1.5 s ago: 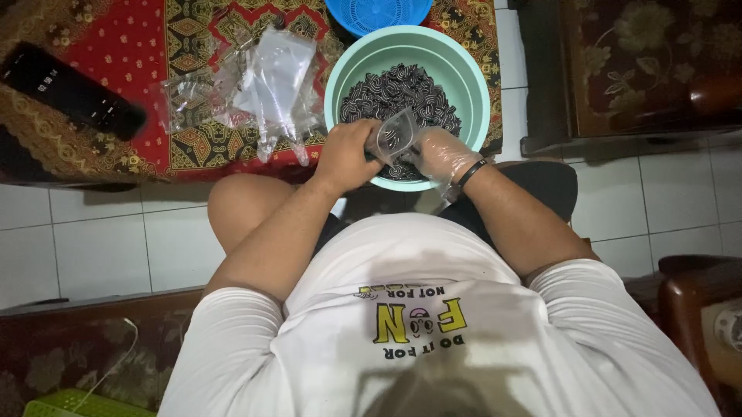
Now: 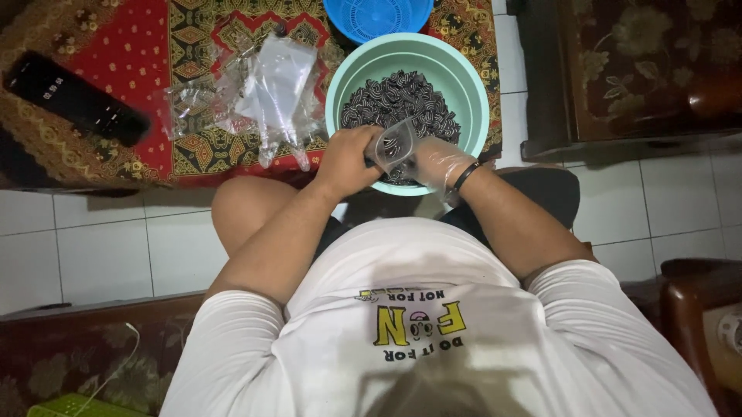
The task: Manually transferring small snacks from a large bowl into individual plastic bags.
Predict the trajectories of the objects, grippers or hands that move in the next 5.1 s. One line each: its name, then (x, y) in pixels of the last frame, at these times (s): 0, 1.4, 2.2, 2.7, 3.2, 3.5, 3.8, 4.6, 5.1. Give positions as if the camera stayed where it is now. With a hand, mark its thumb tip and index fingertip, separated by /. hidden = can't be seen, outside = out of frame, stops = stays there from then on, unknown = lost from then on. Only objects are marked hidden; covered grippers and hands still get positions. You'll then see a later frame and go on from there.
right hand: (411, 174)/(416, 172) (406, 145)/(404, 145) (401, 142)/(399, 142) (409, 170)/(414, 169) (405, 174)/(417, 175) (411, 175)/(418, 170) (410, 173)/(415, 172) (405, 164)/(409, 166) (406, 167)/(413, 169)

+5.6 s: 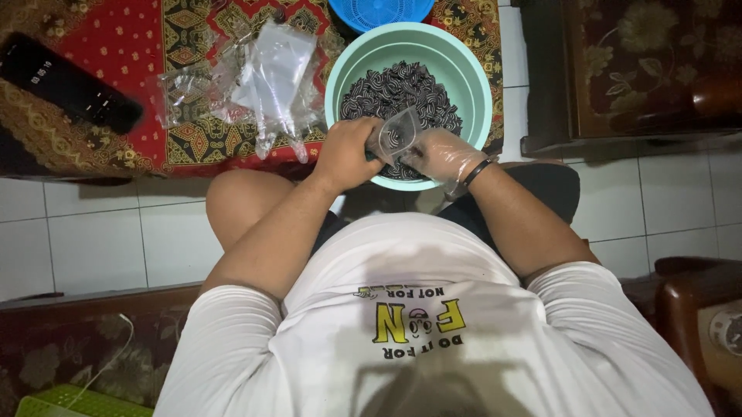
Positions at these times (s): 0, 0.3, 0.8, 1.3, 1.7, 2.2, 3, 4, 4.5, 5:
right hand: (405, 159)/(410, 160) (405, 158)/(410, 157) (404, 160)/(410, 158) (404, 164)/(409, 160) (404, 161)/(408, 159) (403, 162)/(408, 159) (402, 166)/(410, 164) (410, 148)/(414, 135) (406, 155)/(407, 152) (418, 127)/(413, 129)

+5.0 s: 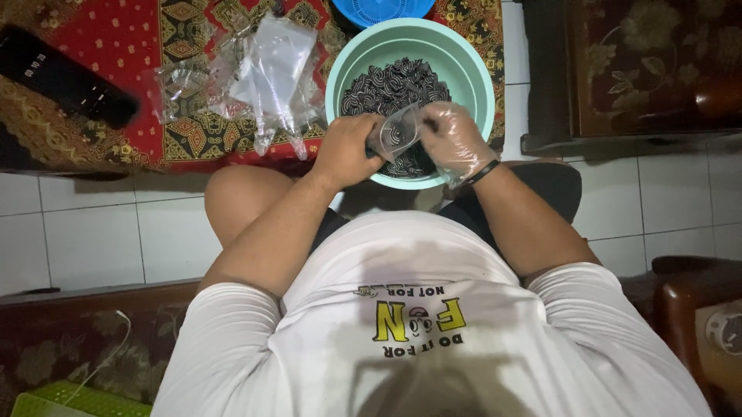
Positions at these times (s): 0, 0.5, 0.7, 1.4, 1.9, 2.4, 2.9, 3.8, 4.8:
right hand: (419, 125)/(414, 128) (436, 120)/(428, 121) (439, 109)/(438, 114) (437, 116)/(432, 120) (433, 122)/(431, 126) (434, 119)/(431, 124) (426, 129)/(422, 130) (401, 165)/(410, 165) (435, 98)/(435, 98)

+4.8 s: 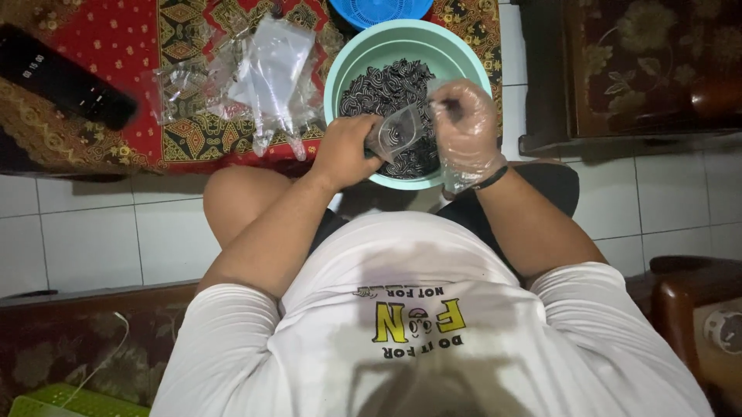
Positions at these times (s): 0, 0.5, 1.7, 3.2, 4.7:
right hand: (433, 99)/(432, 99) (408, 122)/(403, 119) (408, 167)/(416, 169) (419, 113)/(419, 114) (414, 118)/(412, 123)

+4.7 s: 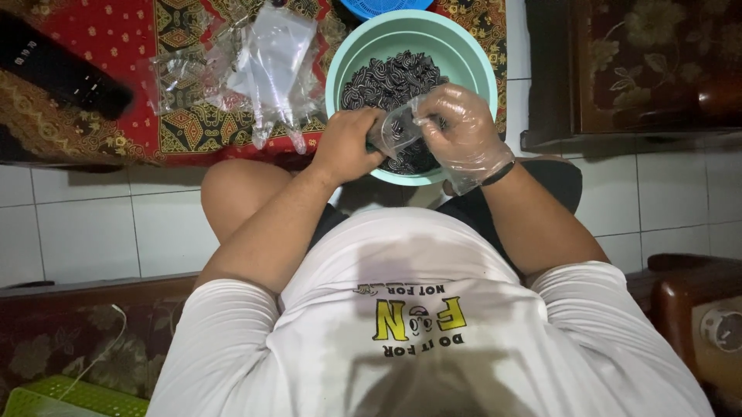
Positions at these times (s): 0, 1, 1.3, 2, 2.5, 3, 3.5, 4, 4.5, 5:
right hand: (419, 112)/(417, 117) (436, 94)/(435, 100) (401, 162)/(409, 139) (413, 153)/(417, 154) (433, 111)/(432, 116) (425, 114)/(413, 112) (408, 163)/(422, 157) (416, 134)/(417, 134) (418, 124)/(420, 129) (421, 131)/(407, 129)

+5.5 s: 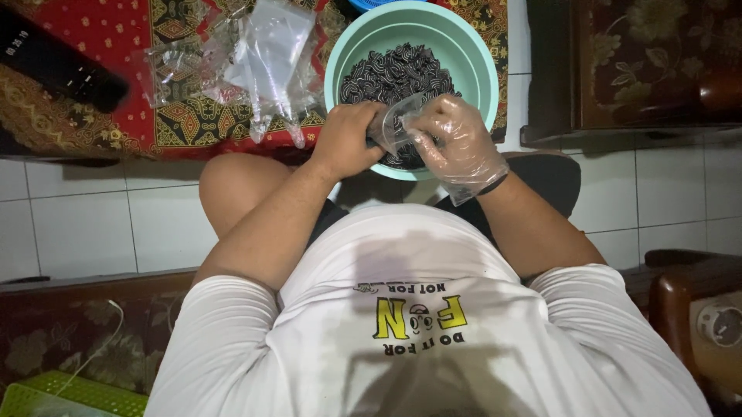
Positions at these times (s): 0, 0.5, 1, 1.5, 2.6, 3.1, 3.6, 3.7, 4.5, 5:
right hand: (412, 129)/(411, 131) (445, 107)/(432, 107) (399, 152)/(411, 146) (403, 145)/(408, 144) (431, 114)/(432, 123) (418, 119)/(417, 124) (422, 111)/(424, 113) (415, 131)/(410, 126) (408, 156)/(425, 157) (407, 155)/(421, 159)

